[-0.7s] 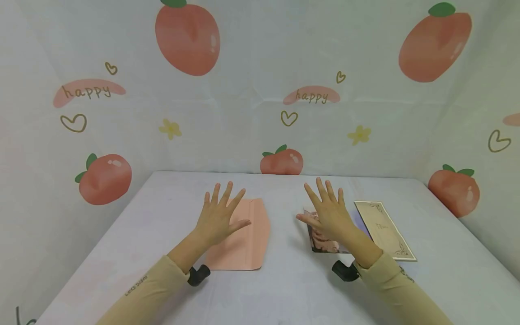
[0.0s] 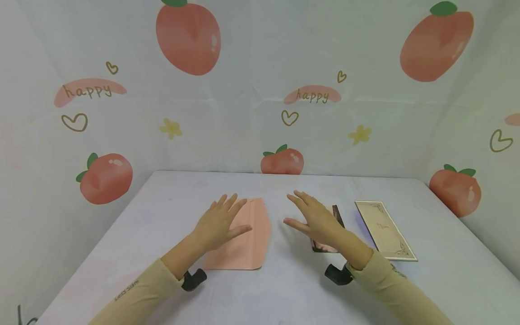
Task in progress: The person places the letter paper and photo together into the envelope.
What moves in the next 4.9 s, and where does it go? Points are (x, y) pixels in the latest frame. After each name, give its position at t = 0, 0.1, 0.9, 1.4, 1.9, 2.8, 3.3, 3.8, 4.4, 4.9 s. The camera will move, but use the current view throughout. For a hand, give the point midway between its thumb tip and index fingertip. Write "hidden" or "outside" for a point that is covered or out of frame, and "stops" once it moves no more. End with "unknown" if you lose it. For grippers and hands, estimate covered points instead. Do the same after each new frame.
left hand: (245, 215) (245, 219) (244, 246) (246, 251) (248, 253) (245, 257) stops
right hand: (285, 210) (280, 213) (256, 234) (253, 237) (253, 243) (253, 245) unknown

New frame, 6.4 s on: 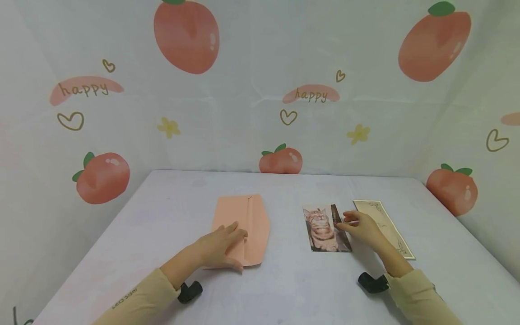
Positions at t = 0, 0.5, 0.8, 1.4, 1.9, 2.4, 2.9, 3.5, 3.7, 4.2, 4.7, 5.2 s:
cat photo: (327, 227) (326, 228) (326, 228) (326, 226) (327, 225) (327, 222) (326, 218) (322, 217) (321, 217) (318, 217) (314, 217) (311, 217)
right hand: (340, 222) (340, 226) (339, 227) (340, 227) (342, 222) (342, 215) (340, 211) (336, 208) (335, 208) (331, 207) (328, 205) (324, 205)

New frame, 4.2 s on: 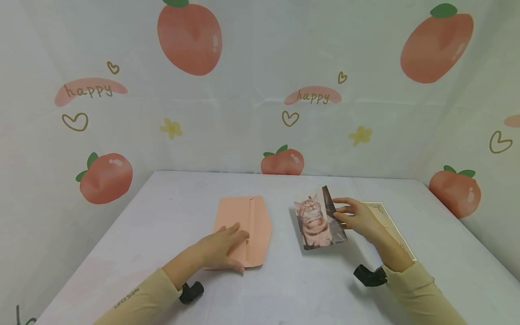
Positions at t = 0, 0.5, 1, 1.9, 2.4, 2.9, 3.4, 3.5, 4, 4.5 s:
cat photo: (319, 218) (316, 218) (313, 218) (304, 218) (297, 219) (290, 220) (286, 221) (285, 221) (279, 225) (276, 227)
right hand: (333, 208) (329, 207) (325, 206) (316, 207) (308, 208) (303, 209) (297, 211) (296, 211) (290, 214) (287, 217)

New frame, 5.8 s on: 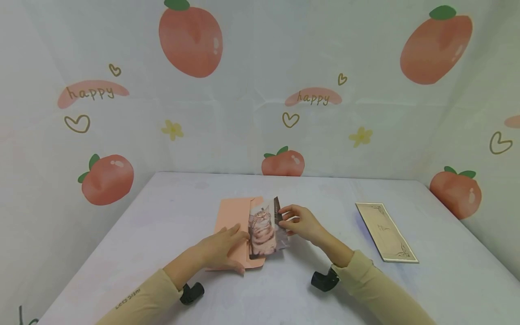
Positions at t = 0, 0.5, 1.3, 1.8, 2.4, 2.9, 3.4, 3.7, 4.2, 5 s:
cat photo: (267, 229) (264, 229) (259, 229) (258, 230) (257, 229) (256, 230) (254, 230) stops
right hand: (277, 220) (274, 220) (269, 222) (266, 223) (261, 225) (260, 226) (258, 226) (257, 226) (254, 226) (250, 227)

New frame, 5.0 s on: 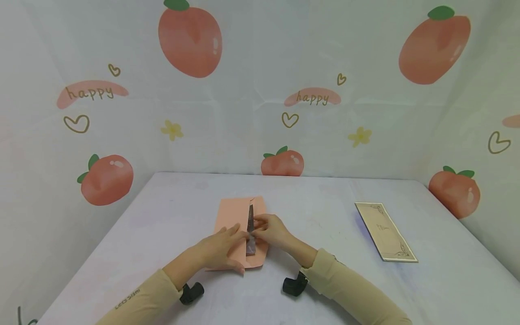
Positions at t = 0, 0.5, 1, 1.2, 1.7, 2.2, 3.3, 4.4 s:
right hand: (249, 227) (248, 227) (248, 228) (247, 228) (248, 228) (260, 227) (331, 214) (395, 224)

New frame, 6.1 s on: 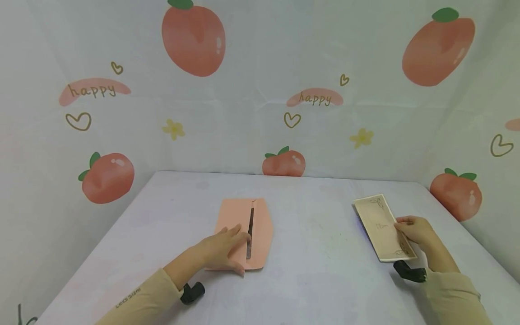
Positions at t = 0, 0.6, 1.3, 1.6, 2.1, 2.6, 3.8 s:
cream letter paper with ornate border: hidden (373, 220) (359, 217) (355, 215) (349, 215) (340, 213) (324, 215)

